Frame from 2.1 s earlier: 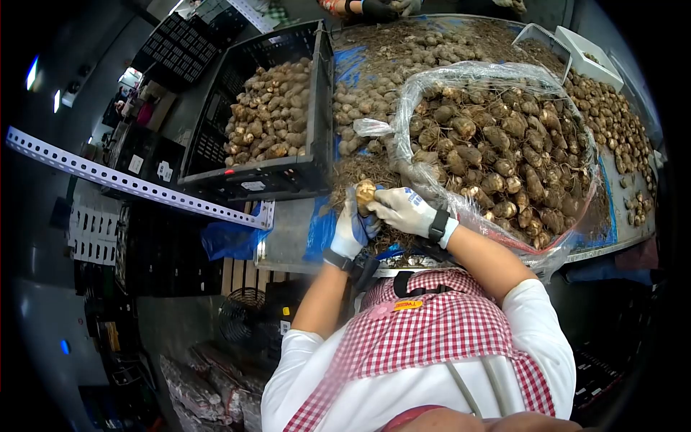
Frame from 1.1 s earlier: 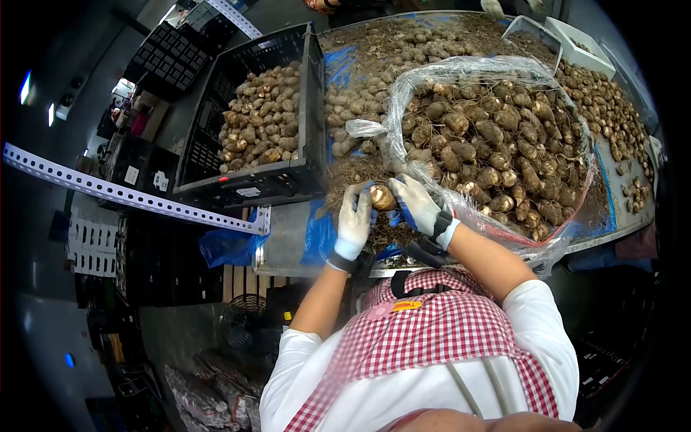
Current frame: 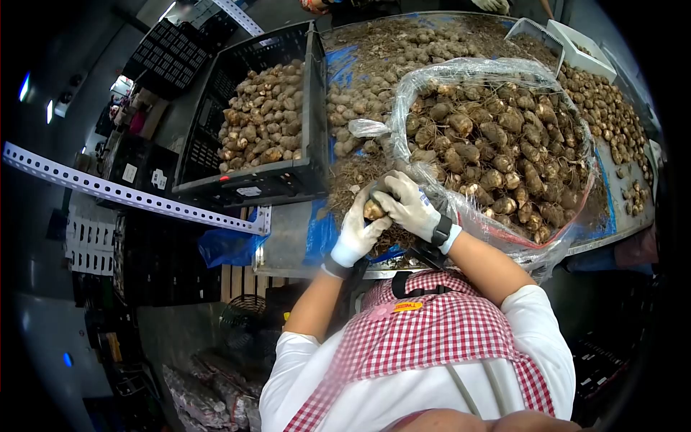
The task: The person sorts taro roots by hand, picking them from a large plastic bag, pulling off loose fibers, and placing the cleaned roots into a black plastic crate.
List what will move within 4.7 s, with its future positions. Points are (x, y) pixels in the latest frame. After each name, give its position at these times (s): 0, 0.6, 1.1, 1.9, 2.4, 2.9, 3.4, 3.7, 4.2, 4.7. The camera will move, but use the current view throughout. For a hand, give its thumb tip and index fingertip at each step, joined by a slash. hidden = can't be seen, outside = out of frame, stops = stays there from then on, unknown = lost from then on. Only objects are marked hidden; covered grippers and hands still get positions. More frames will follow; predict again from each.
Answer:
small taro root with pale cut end: (374, 210) (371, 207) (376, 208) (374, 203) (375, 199) (370, 199) (348, 200) (392, 198) hidden hidden
left hand: (389, 217)/(375, 184) (380, 216)/(375, 193) (388, 218)/(376, 184) (380, 211)/(373, 181) (368, 193)/(368, 188) (345, 193)/(369, 191) (334, 189)/(358, 198) (377, 186)/(383, 171) (463, 116)/(467, 112) (465, 53)/(468, 44)
right hand: (379, 200)/(379, 192) (387, 205)/(392, 196) (384, 201)/(384, 193) (398, 191)/(406, 188) (386, 204)/(389, 194) (389, 198)/(402, 189) (386, 195)/(387, 186) (389, 212)/(393, 189) (612, 111)/(597, 109) (477, 86)/(478, 81)

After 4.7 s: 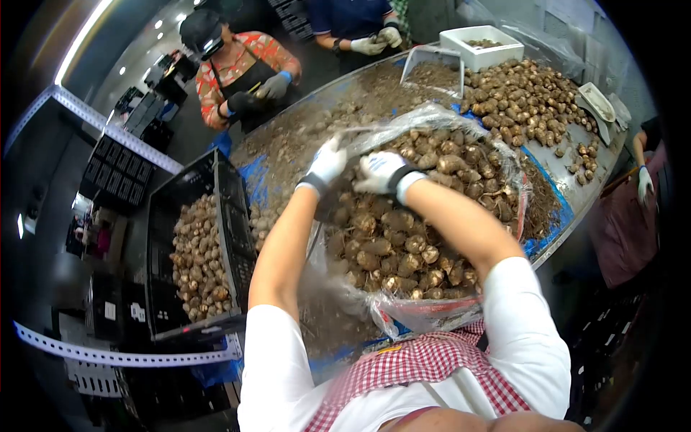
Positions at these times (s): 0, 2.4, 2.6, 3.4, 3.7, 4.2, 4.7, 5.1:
left hand: (344, 150)/(347, 135) (289, 313)/(302, 318) (278, 313)/(282, 316) (285, 321)/(299, 318) (295, 322)/(306, 325) (282, 326)/(300, 318) (276, 325)/(298, 322) (279, 323)/(306, 321)
right hand: (363, 183)/(366, 173) (301, 324)/(304, 320) (291, 309)/(299, 318) (300, 333)/(305, 322) (310, 337)/(314, 330) (300, 338)/(311, 327) (305, 330)/(310, 318) (301, 332)/(310, 327)

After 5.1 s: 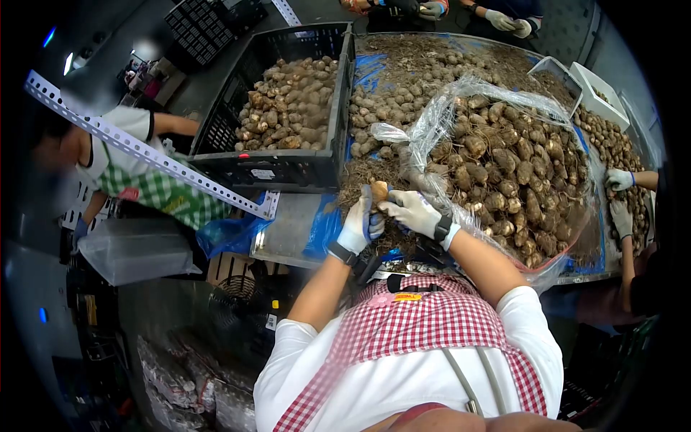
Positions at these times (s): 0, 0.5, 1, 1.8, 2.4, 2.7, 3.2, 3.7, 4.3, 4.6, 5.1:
oval brown taro root: (378, 192) (387, 205) hidden hidden (397, 210) (405, 217) (407, 213) (408, 214) (402, 207) (403, 216) (403, 205)
left hand: (360, 190)/(385, 203) (370, 195)/(387, 209) (375, 186)/(378, 183) (382, 198)/(384, 203) (392, 202)/(391, 202) (390, 201)/(396, 206) (398, 200)/(395, 201) (396, 205)/(398, 203) (381, 194)/(379, 192) (384, 201)/(382, 199) (377, 186)/(379, 189)
right hand: (383, 207)/(390, 209) (386, 208)/(387, 202) (390, 190)/(391, 177) (393, 208)/(395, 205) (405, 210)/(397, 197) (404, 235)/(405, 200) (406, 226)/(406, 195) (408, 215)/(407, 209) (402, 203)/(401, 189) (406, 193)/(409, 201) (405, 210)/(405, 195)

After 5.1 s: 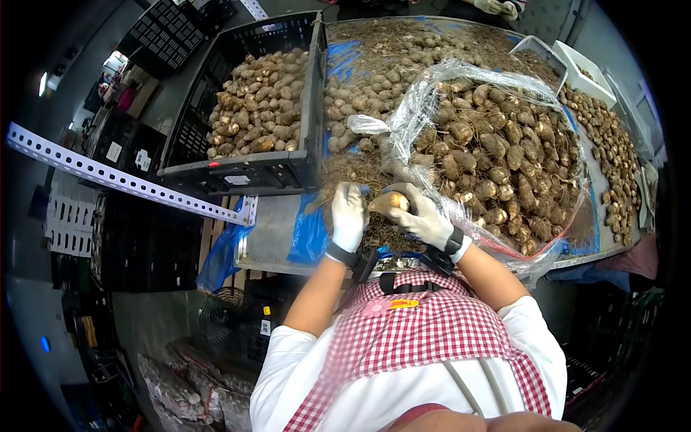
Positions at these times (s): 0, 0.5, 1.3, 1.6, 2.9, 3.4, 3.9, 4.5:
oval brown taro root: (389, 203) (400, 204) (420, 210) (566, 153) hidden hidden hidden hidden
elongated brown taro root: hidden hidden hidden hidden (474, 88) (416, 161) (365, 192) (365, 186)
left hand: (358, 184)/(360, 186) (390, 193)/(388, 190) (404, 199)/(406, 195) (438, 148)/(437, 137) (471, 80)/(476, 86) (410, 144)/(413, 143) (349, 184)/(364, 190) (348, 184)/(356, 184)
right hand: (391, 210)/(389, 192) (392, 220)/(395, 191) (413, 226)/(412, 196) (577, 147)/(560, 144) (501, 96)/(499, 96) (424, 157)/(431, 155) (373, 173)/(372, 185) (372, 193)/(372, 192)

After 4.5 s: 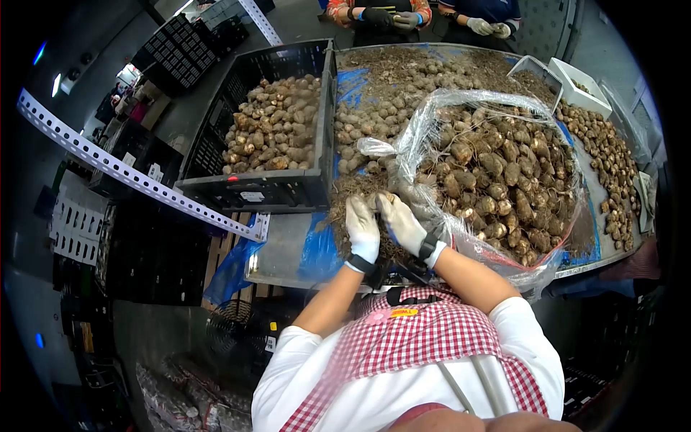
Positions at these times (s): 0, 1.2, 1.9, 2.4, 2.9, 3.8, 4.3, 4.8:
elongated brown taro root: (374, 203) (380, 203) (376, 206) (391, 217) (395, 210) (392, 209) (399, 219) (394, 211)
left hand: (358, 201)/(365, 202) (374, 213)/(366, 205) (364, 196)/(382, 199) (376, 195)/(391, 207) (373, 190)/(376, 188) (396, 207)/(385, 200) (390, 213)/(390, 203) (380, 206)/(380, 199)
right hand: (380, 209)/(379, 209) (385, 218)/(393, 218) (382, 249)/(393, 249) (392, 212)/(388, 201) (403, 206)/(394, 189) (409, 191)/(394, 211) (401, 201)/(396, 211) (412, 186)/(400, 196)

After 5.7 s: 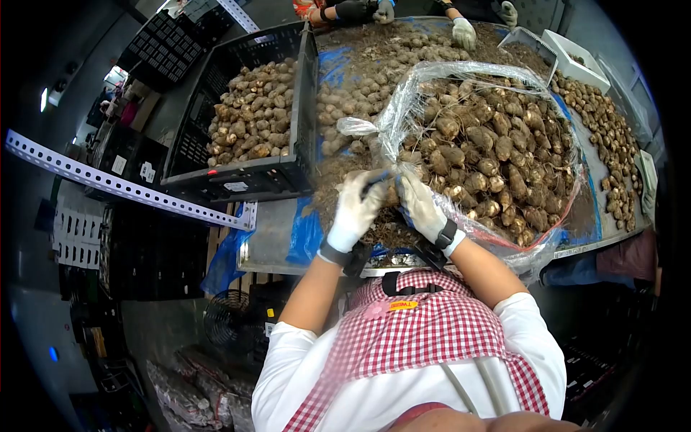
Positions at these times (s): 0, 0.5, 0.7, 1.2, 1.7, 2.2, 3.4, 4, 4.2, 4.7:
elongated brown taro root: (390, 191) (398, 191) (398, 187) (427, 189) hidden hidden hidden hidden hidden hidden
hairy taro root with pale tip: hidden hidden hidden hidden hidden (471, 90) (392, 187) (385, 172) (352, 181) (361, 192)
left hand: (381, 183)/(378, 175) (349, 177)/(350, 184) (384, 195)/(384, 200) (416, 189)/(415, 201) (462, 98)/(459, 93) (464, 72)/(469, 78) (381, 172)/(397, 183) (369, 168)/(377, 169) (335, 182)/(350, 186) (351, 184)/(362, 183)
right hand: (406, 173)/(396, 174) (419, 177)/(408, 178) (418, 177)/(407, 186) (433, 191)/(428, 173) (598, 127)/(589, 132) (500, 104)/(504, 96) (397, 191)/(401, 182) (396, 156)/(387, 167) (386, 210)/(383, 191) (369, 186)/(370, 179)

